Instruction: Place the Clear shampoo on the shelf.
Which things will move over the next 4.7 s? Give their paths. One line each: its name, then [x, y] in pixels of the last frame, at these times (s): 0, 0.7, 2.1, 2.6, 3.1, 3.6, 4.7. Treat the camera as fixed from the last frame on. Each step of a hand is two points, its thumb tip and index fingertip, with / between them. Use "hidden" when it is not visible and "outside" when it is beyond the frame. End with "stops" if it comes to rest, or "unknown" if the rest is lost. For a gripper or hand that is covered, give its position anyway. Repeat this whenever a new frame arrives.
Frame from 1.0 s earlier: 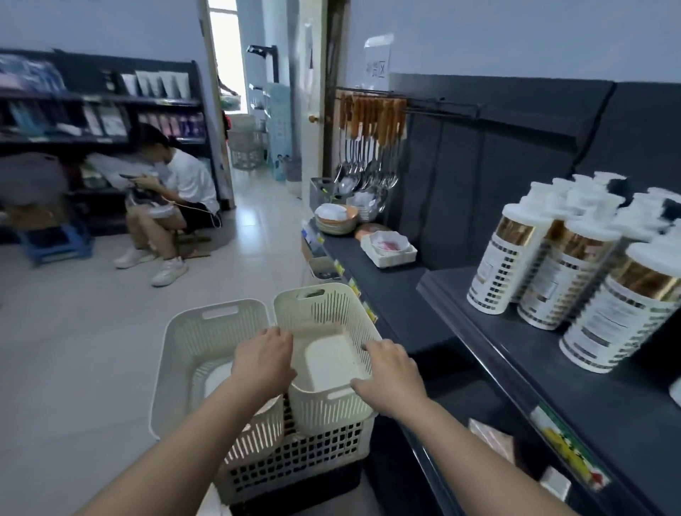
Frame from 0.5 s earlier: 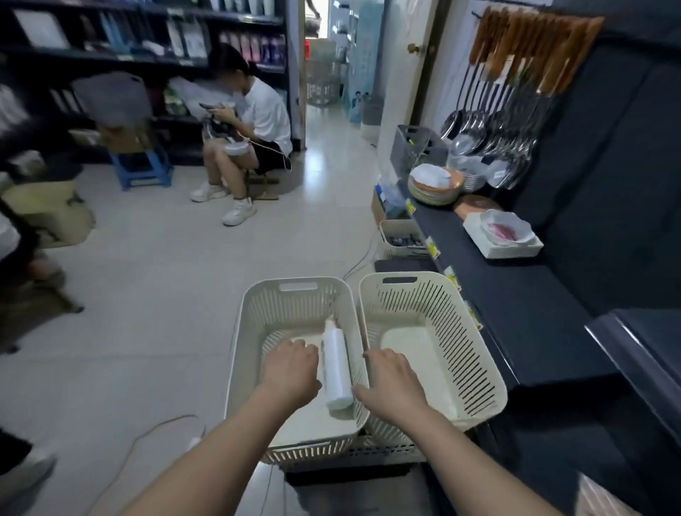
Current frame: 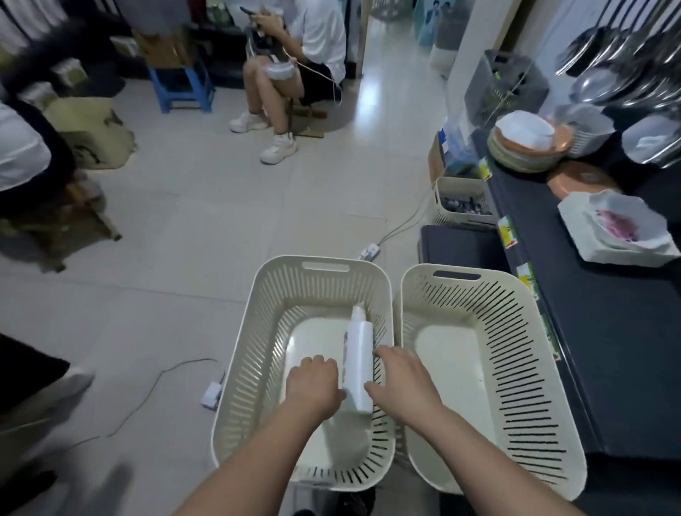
white and green Clear shampoo pump bottle: [359, 362] [353, 359] [613, 353] hidden hidden hidden hidden
left hand: [345, 386]/[327, 370] [366, 391]/[352, 381] [518, 412]/[555, 348] unknown
right hand: [365, 377]/[372, 348] [368, 336]/[363, 316] [659, 336]/outside unknown

